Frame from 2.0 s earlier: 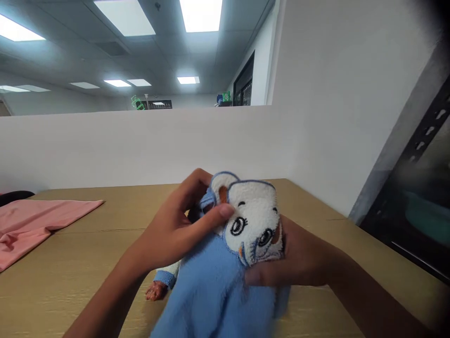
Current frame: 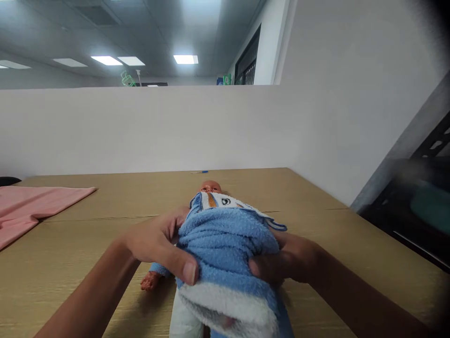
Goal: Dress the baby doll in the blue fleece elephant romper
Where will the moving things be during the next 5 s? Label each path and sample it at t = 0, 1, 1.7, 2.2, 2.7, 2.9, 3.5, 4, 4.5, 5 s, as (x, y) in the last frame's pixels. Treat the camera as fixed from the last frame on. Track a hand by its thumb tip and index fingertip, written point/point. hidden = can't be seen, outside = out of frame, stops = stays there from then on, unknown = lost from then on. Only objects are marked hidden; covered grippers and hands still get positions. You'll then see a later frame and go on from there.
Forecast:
blue fleece elephant romper: (229, 258) (217, 303) (217, 300) (209, 326) outside outside (211, 322) (223, 327) (232, 331) (240, 326)
left hand: (191, 283)/(211, 259) (210, 312)/(196, 275) (200, 296)/(191, 261) unknown
right hand: (248, 280)/(206, 266) (233, 320)/(228, 290) (226, 301)/(225, 282) unknown

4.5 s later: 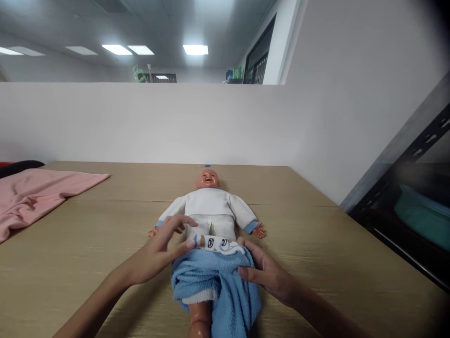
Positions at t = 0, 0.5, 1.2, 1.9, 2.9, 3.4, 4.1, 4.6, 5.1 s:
blue fleece elephant romper: (217, 280) (222, 277) (228, 278) (233, 282) (233, 279) (239, 314) (228, 292) (221, 279) (216, 279)
left hand: (194, 240)/(198, 232) (229, 260)/(218, 244) (220, 284)/(237, 271) (205, 303)/(219, 285) (220, 298)/(226, 283) (222, 316)/(226, 282) (220, 298)/(233, 261) (215, 289)/(222, 274) (191, 262)/(192, 258)
right hand: (237, 270)/(227, 249) (240, 301)/(226, 279) unknown

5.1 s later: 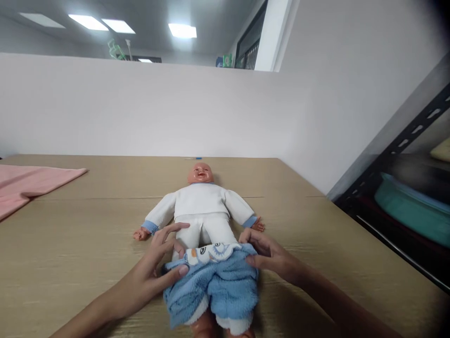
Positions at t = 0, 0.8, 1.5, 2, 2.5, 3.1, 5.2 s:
blue fleece elephant romper: (212, 282) (211, 264) (208, 252) (205, 248) (203, 252) (206, 249) hidden
left hand: (184, 264)/(184, 259) (181, 230)/(182, 231) (177, 217)/(181, 216) (187, 206)/(186, 210) (176, 216)/(181, 215) (179, 220)/(180, 225) unknown
right hand: (244, 257)/(246, 251) (229, 224)/(230, 228) (233, 216)/(232, 221) (216, 214)/(221, 212) (230, 217)/(224, 219) (230, 219)/(228, 216) unknown

